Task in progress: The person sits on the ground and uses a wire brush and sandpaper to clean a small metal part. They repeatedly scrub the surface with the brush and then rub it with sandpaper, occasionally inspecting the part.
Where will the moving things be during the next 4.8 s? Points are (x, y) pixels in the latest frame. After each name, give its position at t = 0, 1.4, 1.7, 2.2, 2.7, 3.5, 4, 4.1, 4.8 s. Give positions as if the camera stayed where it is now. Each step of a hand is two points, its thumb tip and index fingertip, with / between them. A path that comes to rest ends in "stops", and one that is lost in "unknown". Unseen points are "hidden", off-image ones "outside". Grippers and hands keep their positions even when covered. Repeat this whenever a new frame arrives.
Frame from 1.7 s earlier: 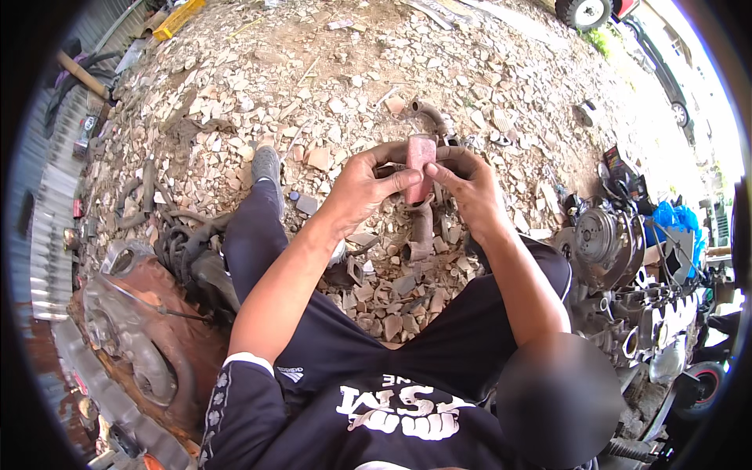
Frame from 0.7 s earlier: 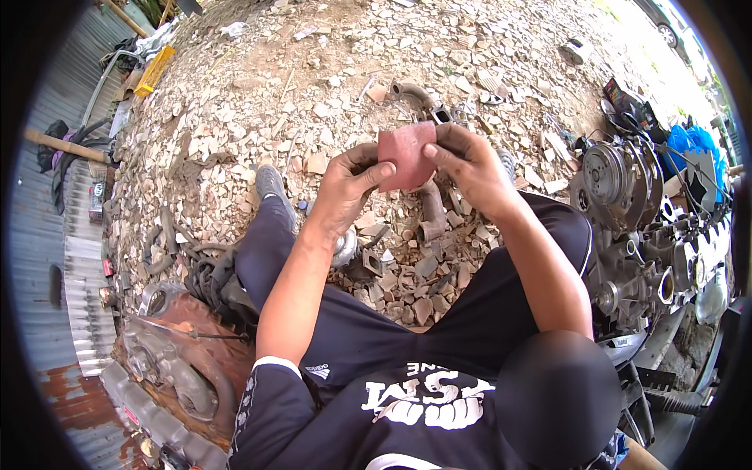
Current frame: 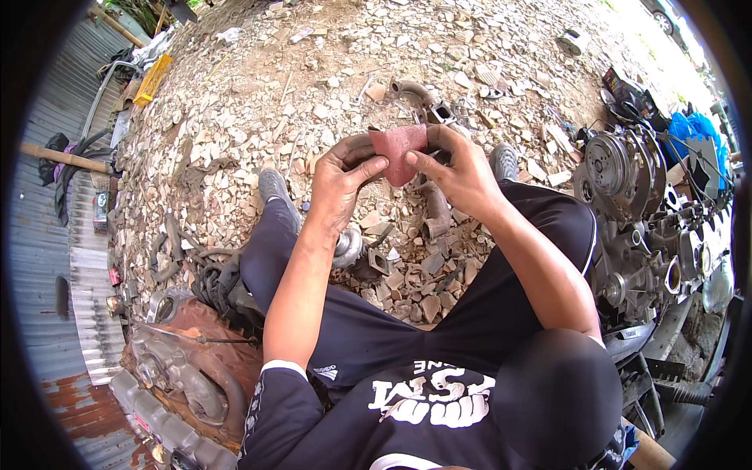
left hand: (384, 160)/(381, 139) (386, 163)/(378, 140) (383, 164)/(375, 139) (386, 166)/(378, 143) (387, 166)/(377, 141) (389, 168)/(377, 142) (388, 166)/(383, 147) (388, 166)/(383, 148) (407, 177)/(401, 151)
right hand: (410, 156)/(420, 138) (407, 150)/(401, 142) (405, 154)/(406, 140) (408, 149)/(395, 147) (408, 152)/(400, 141) (400, 159)/(398, 140) (397, 168)/(397, 147) (398, 167)/(397, 147) (408, 157)/(410, 134)

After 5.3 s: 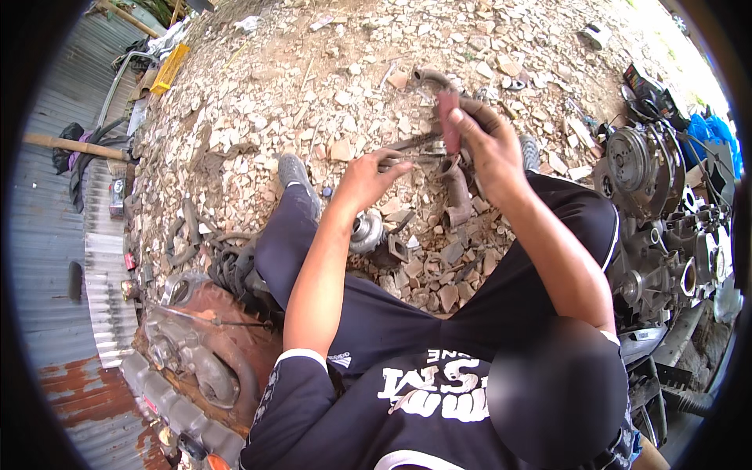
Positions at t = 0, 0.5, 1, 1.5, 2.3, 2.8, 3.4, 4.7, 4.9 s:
reddish sandpaper piece: (449, 122) (456, 117) (428, 221) (401, 250) (403, 242) (404, 241) (399, 250) (389, 242) (388, 239)
metal turbocharger: (376, 239) (378, 240) (380, 238) (367, 230) (366, 230) (370, 232) (365, 233) stops
left hand: (407, 171)/(393, 160) (370, 222)/(349, 213) (378, 214)/(373, 214) (365, 218)/(365, 218) (371, 219)/(367, 219) (370, 221)/(368, 221) (355, 219)/(353, 223) (357, 213)/(349, 218) (357, 212)/(349, 218)
right hand: (448, 116)/(445, 106) (460, 130)/(460, 131) (421, 217)/(427, 220) (402, 251)/(403, 244) (400, 250)/(402, 242) (399, 251)/(403, 242) (381, 260)/(399, 242) (379, 254)/(392, 236) (373, 246)/(393, 230)

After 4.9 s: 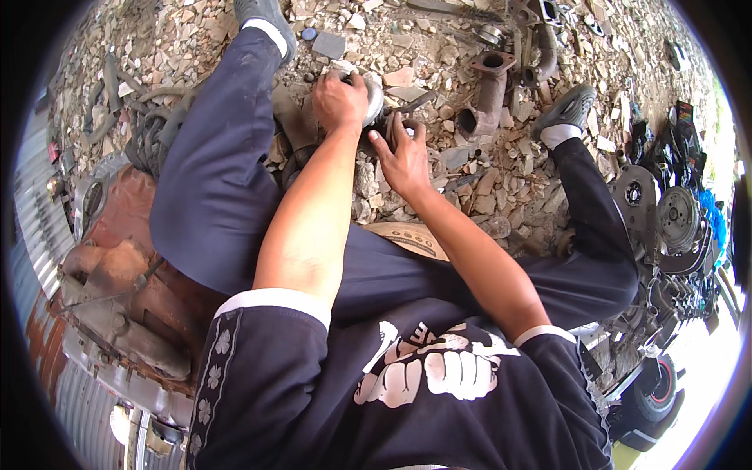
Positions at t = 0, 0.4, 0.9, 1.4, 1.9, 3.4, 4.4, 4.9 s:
reddish sandpaper piece: (394, 127) (391, 132) (406, 129) (401, 130) (397, 131) (404, 139) (409, 138) (403, 155)
right hand: (373, 134)/(402, 114) (378, 144)/(400, 125) (405, 133)/(403, 124) (400, 137)/(402, 123) (401, 138)/(401, 124) (409, 155)/(407, 141) (408, 158)/(407, 141) (403, 159)/(402, 149)

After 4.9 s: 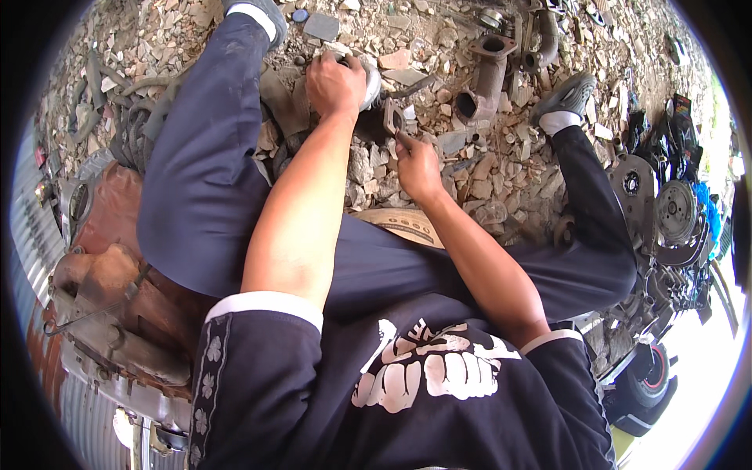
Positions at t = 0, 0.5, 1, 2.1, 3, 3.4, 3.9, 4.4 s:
reddish sandpaper piece: (402, 139) (398, 137) (392, 134) (394, 125) (398, 123) (398, 110) stops
right hand: (402, 143)/(400, 133) (398, 144)/(395, 135) (391, 142)/(392, 128) (391, 143)/(394, 124) (393, 151)/(389, 127) (397, 129)/(396, 106) (399, 122)/(398, 103) (395, 128)/(394, 114)

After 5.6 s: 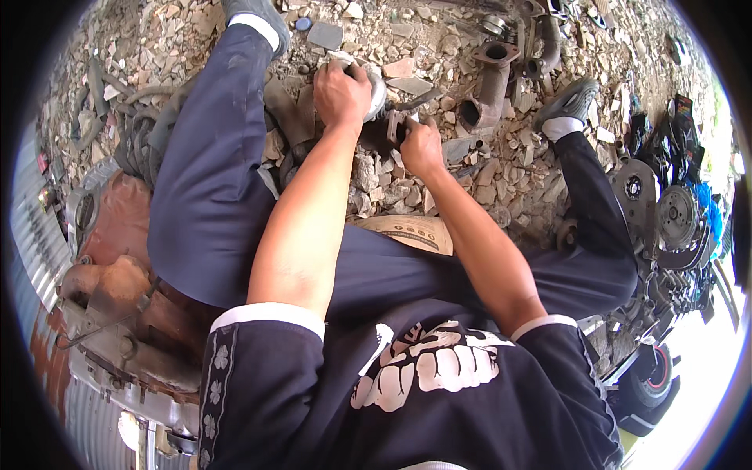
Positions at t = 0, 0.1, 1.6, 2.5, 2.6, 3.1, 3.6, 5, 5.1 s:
reddish sandpaper piece: (408, 122) (401, 120) (428, 123) (441, 106) stops
metal turbocharger: (370, 109) (369, 108) (391, 118) (367, 92) (364, 95) (354, 97) (364, 107) (384, 112) (383, 113)
wooden wire brush: (522, 43) (522, 43) (522, 43) (522, 43) (522, 43) (522, 43) (511, 82) (447, 161) (433, 146)
left hand: (354, 67)/(341, 68) (353, 67)/(340, 69) (401, 81)/(384, 64) (371, 90)/(363, 62) (370, 91)/(359, 65) (358, 88)/(347, 61) (350, 73)/(341, 65) (368, 75)/(359, 70) (371, 77)/(361, 72)
right hand: (405, 136)/(404, 126) (399, 132)/(400, 121) (430, 122)/(434, 118) (466, 117)/(466, 114) (464, 122)/(468, 123) (468, 132)/(467, 131) (508, 95)/(520, 96) (443, 174)/(448, 161) (428, 166)/(434, 151)

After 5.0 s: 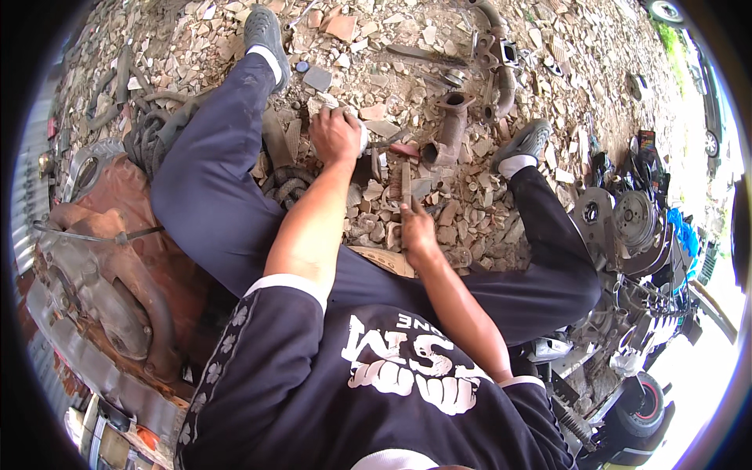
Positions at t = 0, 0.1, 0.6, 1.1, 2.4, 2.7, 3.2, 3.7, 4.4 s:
wooden wire brush: (407, 190) (394, 177) (393, 163) (386, 172) (392, 184) (394, 184) (401, 189) (504, 143) (496, 130)
right hand: (402, 202)/(409, 194) (390, 195)/(397, 186) (384, 173)/(393, 166) (380, 194)/(399, 175) (391, 204)/(400, 187) (398, 206)/(404, 189) (412, 209)/(417, 183) (494, 163)/(510, 156) (431, 83)/(438, 76)

